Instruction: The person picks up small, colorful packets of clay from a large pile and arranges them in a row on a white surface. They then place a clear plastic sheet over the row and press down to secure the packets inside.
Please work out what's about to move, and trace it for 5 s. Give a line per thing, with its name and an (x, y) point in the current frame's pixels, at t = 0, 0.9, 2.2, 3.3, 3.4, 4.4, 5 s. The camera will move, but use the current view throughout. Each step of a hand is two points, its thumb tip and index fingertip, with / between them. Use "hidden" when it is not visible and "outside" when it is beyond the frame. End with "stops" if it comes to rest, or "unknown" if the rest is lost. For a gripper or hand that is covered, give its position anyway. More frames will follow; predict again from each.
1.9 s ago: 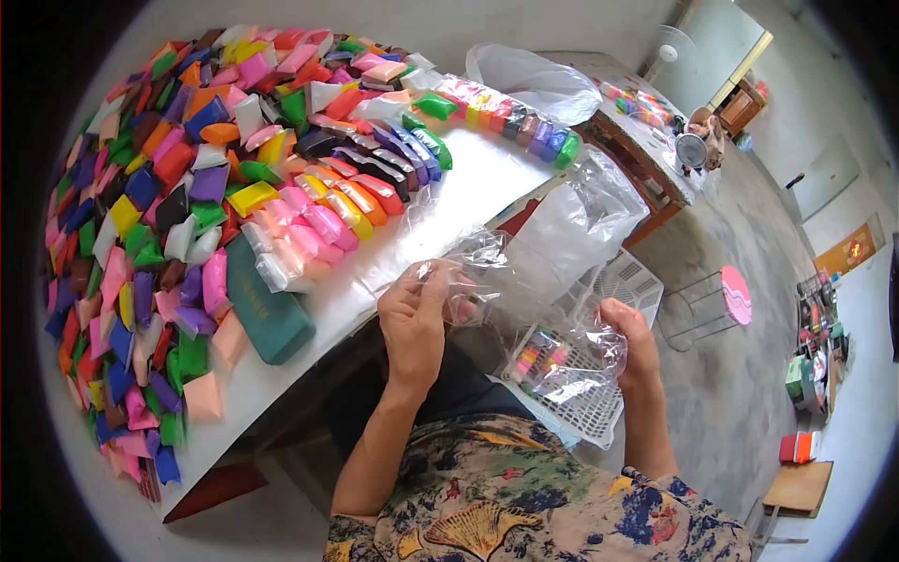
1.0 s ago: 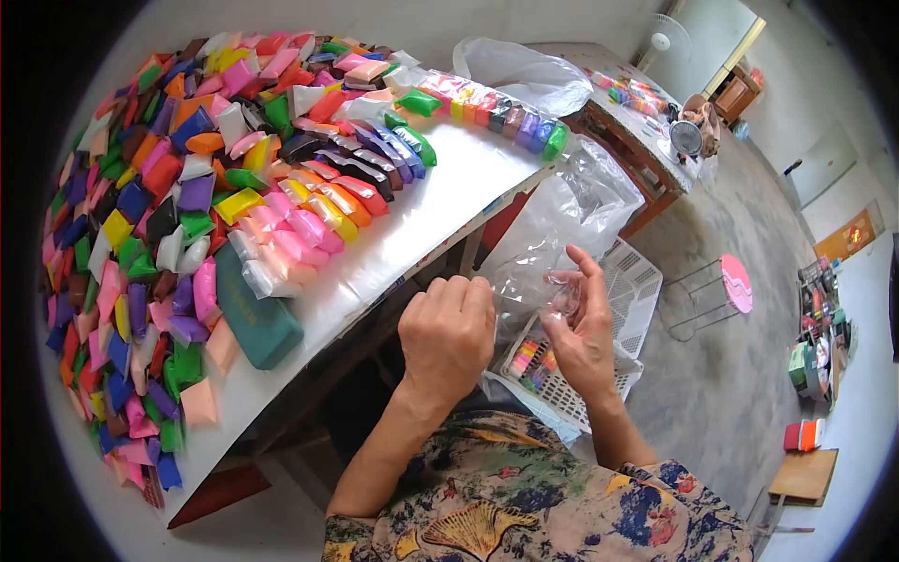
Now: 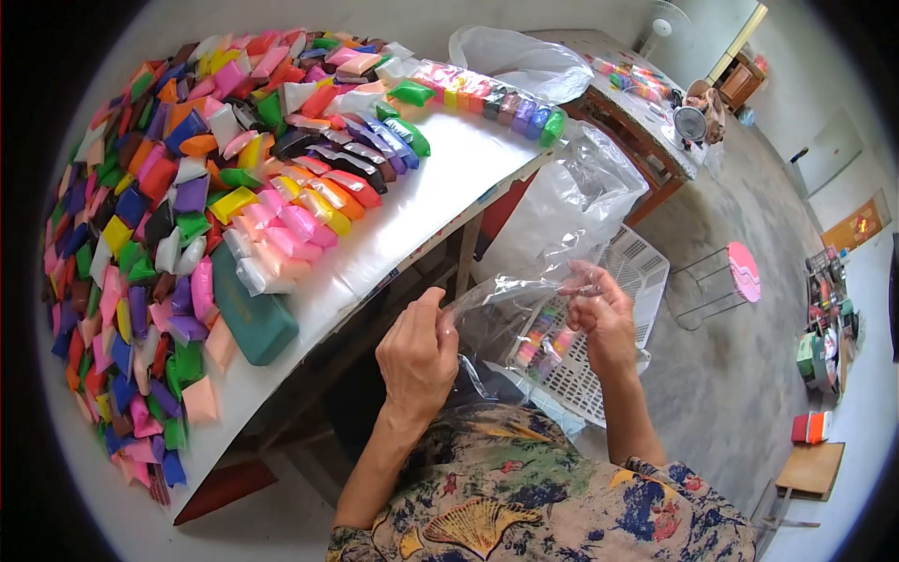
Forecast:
clear plastic bag: (508, 320) (419, 277) (371, 265) (415, 224) (417, 224) (387, 250) (384, 247)
left hand: (442, 322)/(436, 285) (318, 263)/(316, 226) (469, 234)/(441, 189) (431, 265)/(412, 219) (432, 265)/(413, 219) (392, 292)/(337, 260) (387, 301)/(334, 266)
right hand: (580, 301)/(570, 265) (519, 189)/(530, 154) (479, 154)/(484, 139) (488, 153)/(489, 144) (493, 155)/(496, 139) (437, 216)/(436, 183) (437, 213)/(437, 180)

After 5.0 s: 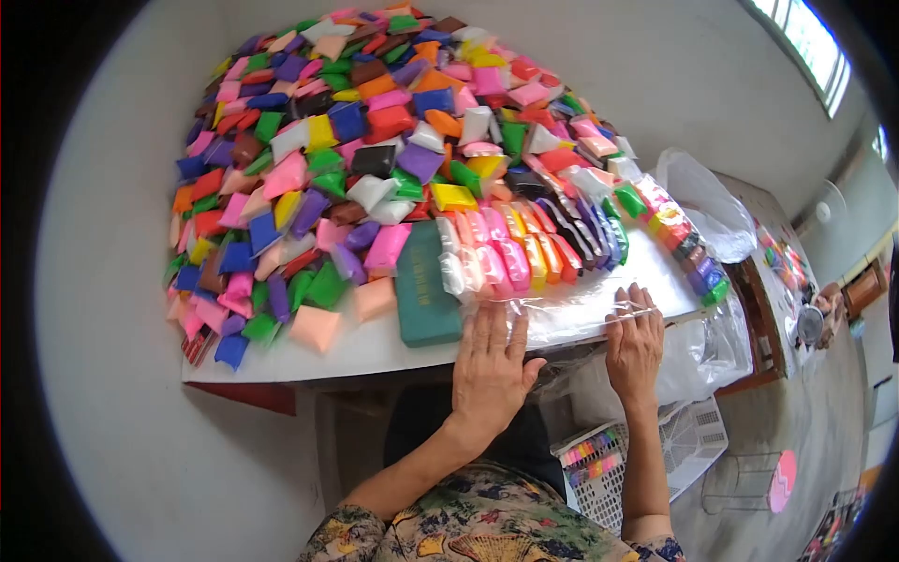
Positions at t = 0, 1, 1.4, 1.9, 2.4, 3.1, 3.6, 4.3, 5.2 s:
left hand: (541, 363)/(520, 311) (579, 345)/(587, 303) (580, 354)/(595, 314) (570, 358)/(590, 323) (568, 356)/(590, 323) (589, 348)/(605, 305) (589, 348)/(605, 310) (574, 344)/(570, 298) (556, 346)/(502, 300)
right hand: (612, 318)/(624, 291) (602, 319)/(614, 291) (613, 335)/(621, 310) (646, 289)/(629, 270) (644, 301)/(630, 285) (644, 378)/(651, 380) (615, 319)/(627, 288) (610, 305)/(632, 277) (611, 308)/(628, 283)

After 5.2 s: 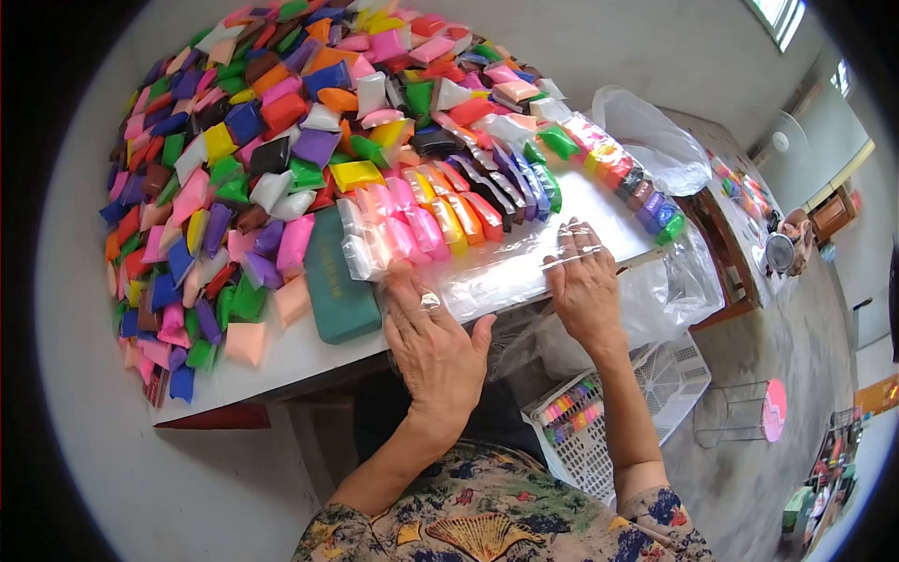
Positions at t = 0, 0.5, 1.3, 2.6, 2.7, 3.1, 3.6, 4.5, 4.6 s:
clear plastic bag: (499, 284) (480, 277) (479, 275) (471, 272) (472, 272) (476, 274) stops
blue and green clay packets: (544, 192) (544, 192) (544, 192) (548, 183) (549, 181) (564, 186) (586, 277) (585, 239) (582, 239)
left hand: (488, 315)/(418, 276) (537, 300)/(519, 258) (534, 305)/(546, 255) (534, 302)/(550, 254) (534, 302)/(553, 251) (536, 300)/(560, 242) (538, 299)/(557, 233) (541, 301)/(550, 252) (543, 304)/(545, 257)
right hand: (549, 263)/(566, 232) (544, 266)/(555, 240) (588, 244)/(595, 224) (548, 194)/(558, 161) (547, 194)/(562, 167) (562, 191)/(584, 181) (579, 288)/(608, 268) (576, 245)/(614, 224) (571, 248)/(608, 227)

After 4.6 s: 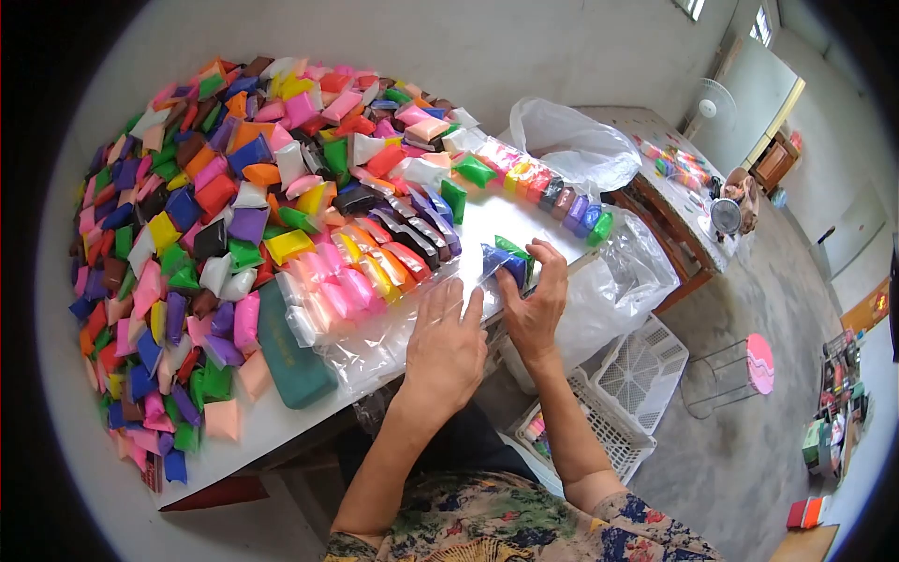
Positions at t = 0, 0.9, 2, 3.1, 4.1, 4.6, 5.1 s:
left hand: (482, 333)/(474, 289) (466, 314)/(460, 274) (465, 319)/(464, 281) (466, 328)/(464, 297) stops
right hand: (500, 273)/(531, 245) (501, 267)/(529, 233) (521, 278)/(554, 226) (465, 217)/(477, 201) (471, 221)/(481, 201) (439, 232)/(459, 225) (451, 237)/(466, 221)

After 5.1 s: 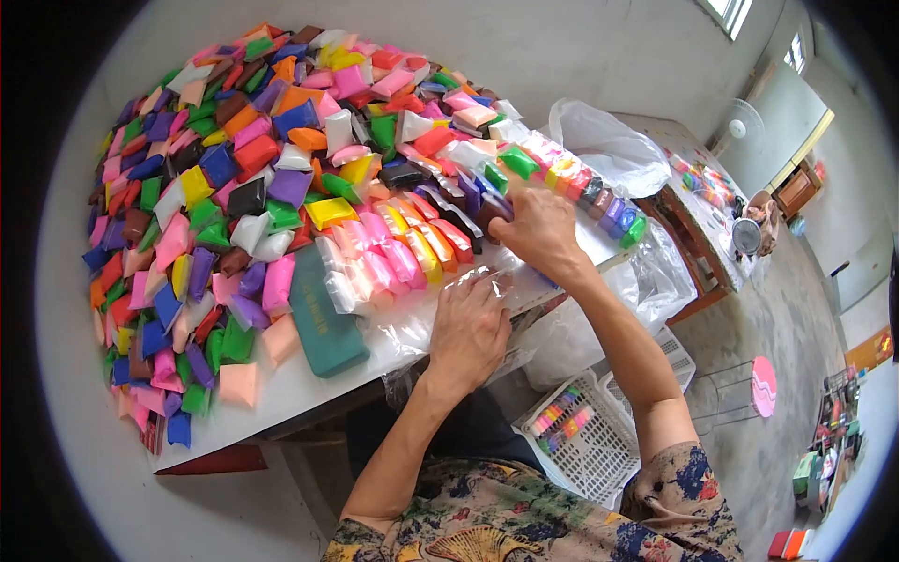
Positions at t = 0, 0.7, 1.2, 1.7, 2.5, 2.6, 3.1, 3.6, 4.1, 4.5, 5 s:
clear plastic bag: (442, 302) (437, 311) (436, 311) (432, 311) (431, 311) (430, 309) (429, 313) stops
brown and purple clay packets: (485, 219) (531, 292) (531, 274) (533, 265) hidden hidden hidden hidden (533, 260) stops
red and black clay packets: (459, 236) (459, 236) (459, 236) (459, 236) (459, 236) (459, 236) (459, 227) (522, 230) (540, 314) (523, 300) (518, 291)
left hand: (504, 314)/(510, 280) (494, 311)/(506, 263) (491, 313)/(497, 268) (501, 322)/(511, 268) (500, 323)/(509, 271) (502, 324)/(509, 271) (501, 325)/(507, 275) (500, 322)/(507, 269) (498, 316)/(506, 263) (488, 310)/(495, 257) (483, 316)/(482, 263)
right hand: (497, 222)/(512, 209) (531, 310)/(551, 286) (530, 291)/(551, 280) (531, 288)/(550, 285) (492, 234)/(513, 228) (465, 231)/(492, 214) (463, 241)/(482, 226) (531, 232)/(546, 202) (542, 318)/(551, 295) (523, 315)/(546, 289) (516, 306)/(541, 291)

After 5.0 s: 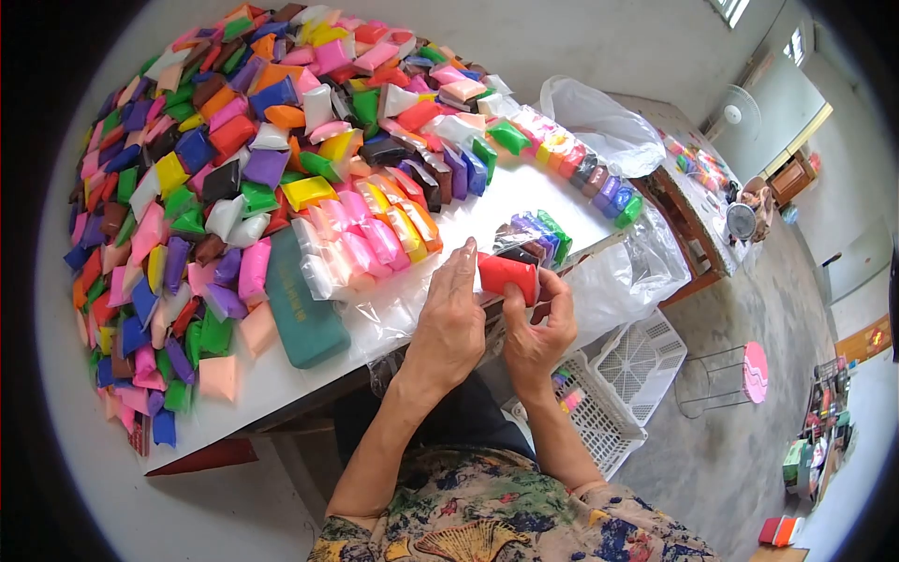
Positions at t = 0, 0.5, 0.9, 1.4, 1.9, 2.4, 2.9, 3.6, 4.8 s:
red and black clay packets: (508, 273) (494, 257) (492, 253) (492, 246) stops
yellow and orange clay packets: (416, 230) (416, 230) (416, 230) (416, 230) (416, 230) (419, 235) (514, 237) (501, 277) (464, 259)
left hand: (471, 299)/(469, 243) (474, 300)/(468, 249) (475, 295)/(473, 253) (483, 298)/(473, 258) (492, 308)/(479, 260) (487, 306)/(478, 262) (480, 307)/(472, 255) (466, 302)/(462, 235) (450, 282)/(444, 261)
right hand: (506, 288)/(532, 273) (492, 278)/(519, 268) (500, 279)/(516, 273) (505, 284)/(520, 276) (397, 218)/(445, 209) (411, 232)/(446, 224) (521, 243)/(535, 226) (503, 290)/(519, 267) (473, 288)/(495, 256)

